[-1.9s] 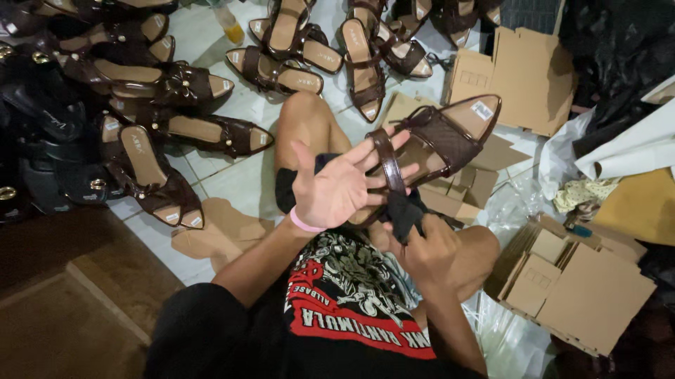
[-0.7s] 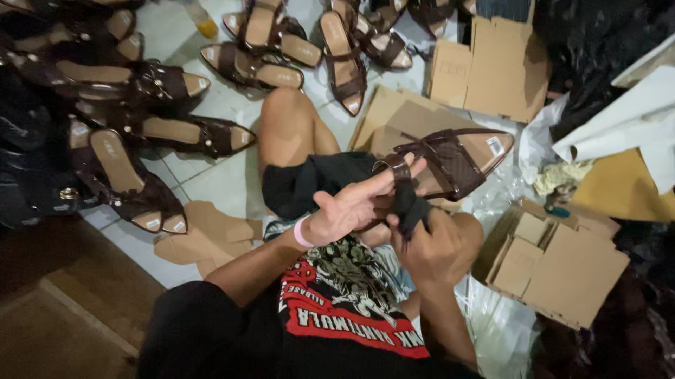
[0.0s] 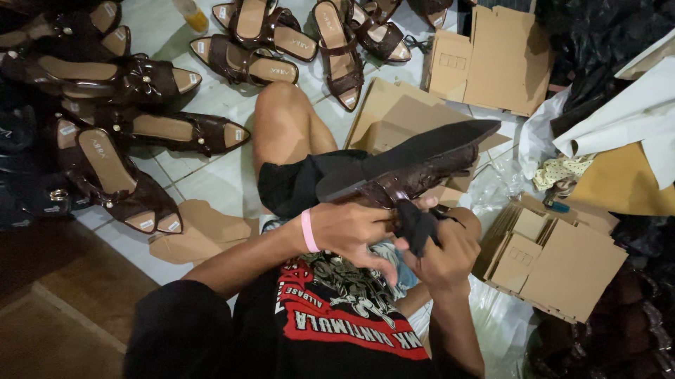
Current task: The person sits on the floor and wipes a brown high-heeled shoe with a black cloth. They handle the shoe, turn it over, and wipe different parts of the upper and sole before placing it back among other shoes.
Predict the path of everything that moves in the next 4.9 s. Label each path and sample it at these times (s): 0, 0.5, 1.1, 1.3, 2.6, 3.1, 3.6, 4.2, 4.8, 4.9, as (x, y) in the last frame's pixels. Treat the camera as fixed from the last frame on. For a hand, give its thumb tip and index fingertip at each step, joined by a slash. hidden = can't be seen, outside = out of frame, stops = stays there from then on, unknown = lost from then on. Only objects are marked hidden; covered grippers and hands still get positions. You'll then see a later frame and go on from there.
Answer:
brown pointed-toe shoe: (409, 164) (414, 163) (412, 148) (410, 146) (456, 155) (426, 156) (424, 147) (421, 127) (414, 130) (408, 126)
black cloth: (417, 225) (410, 211) (411, 213) (398, 198) (422, 227) (441, 207) (452, 189) (413, 208) (387, 229) (385, 228)
left hand: (386, 286)/(388, 237) (387, 271)/(383, 239) (394, 256)/(401, 227) (387, 256)/(398, 241) (290, 186)/(402, 156) (384, 250)/(405, 199) (371, 158)/(396, 154) (363, 147)/(404, 147) (350, 149)/(395, 154) (348, 147)/(393, 154)
right hand: (397, 233)/(423, 237) (389, 227)/(417, 219) (397, 222)/(418, 220) (404, 215)/(411, 209) (396, 221)/(415, 211) (405, 201)/(428, 191) (417, 188)/(444, 174) (391, 221)/(408, 204) (366, 241)/(382, 237) (366, 240)/(383, 235)

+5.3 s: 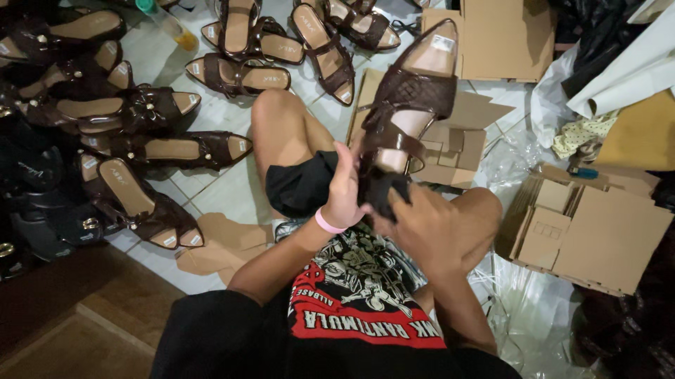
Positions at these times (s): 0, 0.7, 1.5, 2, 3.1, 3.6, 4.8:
brown pointed-toe shoe: (408, 114) (399, 121) (407, 180) (416, 200) (396, 201) (391, 194) (280, 176)
black cloth: (384, 192) (424, 208) (453, 190) (472, 210) (483, 205) (449, 196) (448, 199)
left hand: (337, 144)/(378, 129) (362, 190)/(368, 148) (350, 224)/(367, 169) (353, 234)/(374, 185) (344, 231)/(353, 182) (347, 222)/(353, 180) (190, 35)/(133, 16)
right hand: (375, 218)/(393, 197) (410, 229)/(430, 222) (428, 208)/(456, 190) (449, 224)/(487, 219) (466, 209)/(508, 219) (436, 207)/(470, 206) (438, 204)/(448, 186)

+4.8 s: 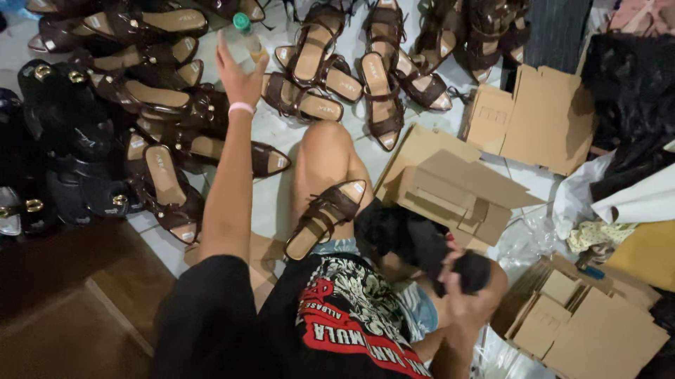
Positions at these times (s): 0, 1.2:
black cloth: (464, 271) (394, 216)
clear plastic bottle with green cap: (251, 40) (364, 180)
left hand: (267, 55)/(222, 28) (368, 196)/(381, 176)
right hand: (453, 273)/(467, 258) (386, 208)/(393, 198)

